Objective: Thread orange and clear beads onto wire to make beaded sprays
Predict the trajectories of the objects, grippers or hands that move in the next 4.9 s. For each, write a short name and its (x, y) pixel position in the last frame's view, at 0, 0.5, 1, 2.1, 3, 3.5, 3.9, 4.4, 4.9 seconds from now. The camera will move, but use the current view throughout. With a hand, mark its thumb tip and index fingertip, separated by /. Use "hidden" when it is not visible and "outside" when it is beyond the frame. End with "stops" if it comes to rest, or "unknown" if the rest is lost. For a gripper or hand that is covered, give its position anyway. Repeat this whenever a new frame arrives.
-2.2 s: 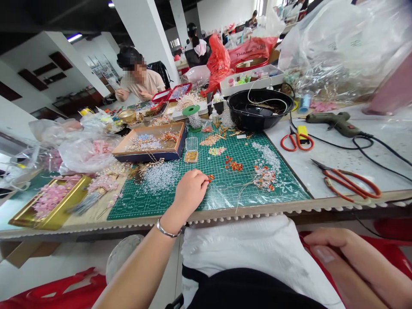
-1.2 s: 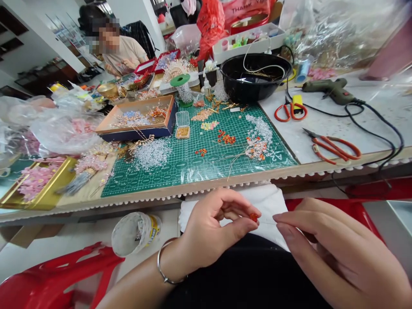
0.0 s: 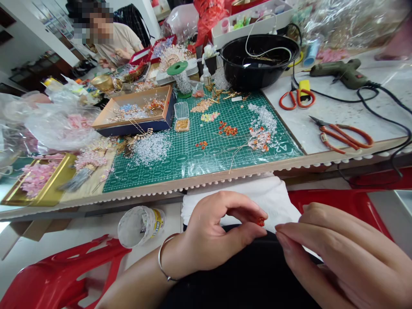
thin beading wire: (272, 227) (271, 227) (271, 225) hidden hidden (293, 188) (282, 216) (283, 228) (282, 218)
small clear bead: hidden hidden hidden hidden hidden (278, 180) (274, 207) (279, 222) (280, 216)
left hand: (264, 235)/(262, 215) (262, 234)/(265, 218) (264, 233)/(268, 222) (286, 192)/(285, 192) (252, 100)/(252, 106) (283, 179)/(275, 174) (278, 206)/(264, 193) (280, 225)/(268, 203) (288, 226)/(273, 204)
right hand: (286, 236)/(282, 246) (287, 238)/(282, 251) (287, 238)/(282, 251) (299, 200)/(291, 205) unknown

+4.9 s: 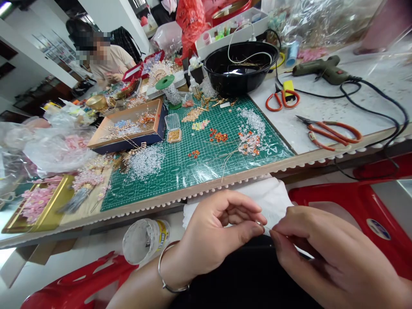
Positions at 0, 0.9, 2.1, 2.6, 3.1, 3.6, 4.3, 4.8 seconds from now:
thin beading wire: (268, 230) hidden hidden (262, 229) (259, 236) (261, 230) hidden hidden
small clear bead: hidden hidden hidden (250, 226) (254, 234) (257, 227) hidden hidden
left hand: (273, 239)/(258, 216) (237, 113)/(238, 120) (232, 110)/(233, 117) (256, 231)/(238, 216) (258, 247)/(238, 226) (259, 236)/(250, 227) (248, 176)/(251, 184) (239, 124)/(237, 117)

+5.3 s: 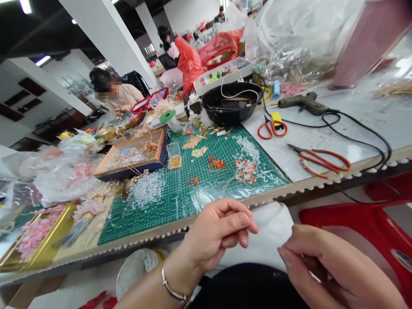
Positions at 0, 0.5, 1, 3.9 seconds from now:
left hand: (251, 218)/(247, 223) (250, 261)/(249, 265) (252, 265)/(247, 266) (213, 246)/(214, 256)
right hand: (284, 252)/(290, 270) (273, 281)/outside (275, 284)/outside (264, 297)/(258, 273)

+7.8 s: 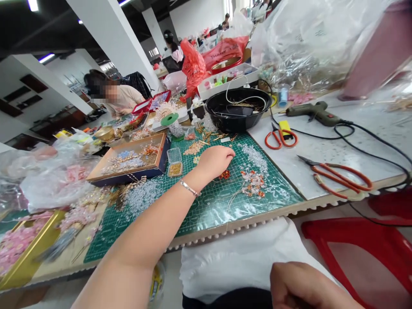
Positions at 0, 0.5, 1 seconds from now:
left hand: (231, 156)/(236, 160) (235, 152)/(240, 157) (235, 172)/(232, 171)

